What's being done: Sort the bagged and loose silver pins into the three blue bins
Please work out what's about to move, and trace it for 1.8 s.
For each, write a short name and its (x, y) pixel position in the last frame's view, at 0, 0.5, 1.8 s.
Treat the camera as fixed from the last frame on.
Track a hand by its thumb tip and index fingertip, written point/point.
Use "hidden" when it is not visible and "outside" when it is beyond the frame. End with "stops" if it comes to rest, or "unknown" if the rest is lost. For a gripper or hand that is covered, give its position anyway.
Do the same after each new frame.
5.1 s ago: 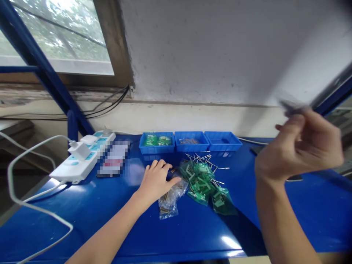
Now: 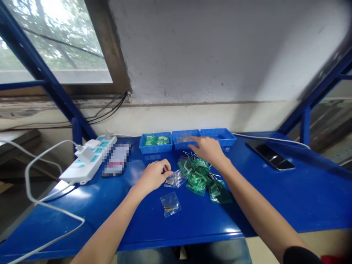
small clear bag of pins: (187, 139) (209, 122) hidden
small clear bag of pins: (175, 179) (178, 178) (256, 108)
left hand: (171, 172)/(170, 171) (173, 164)/(171, 162) (182, 164)/(177, 167)
right hand: (193, 141)/(193, 137) (222, 129)/(217, 128) (238, 119)/(235, 118)

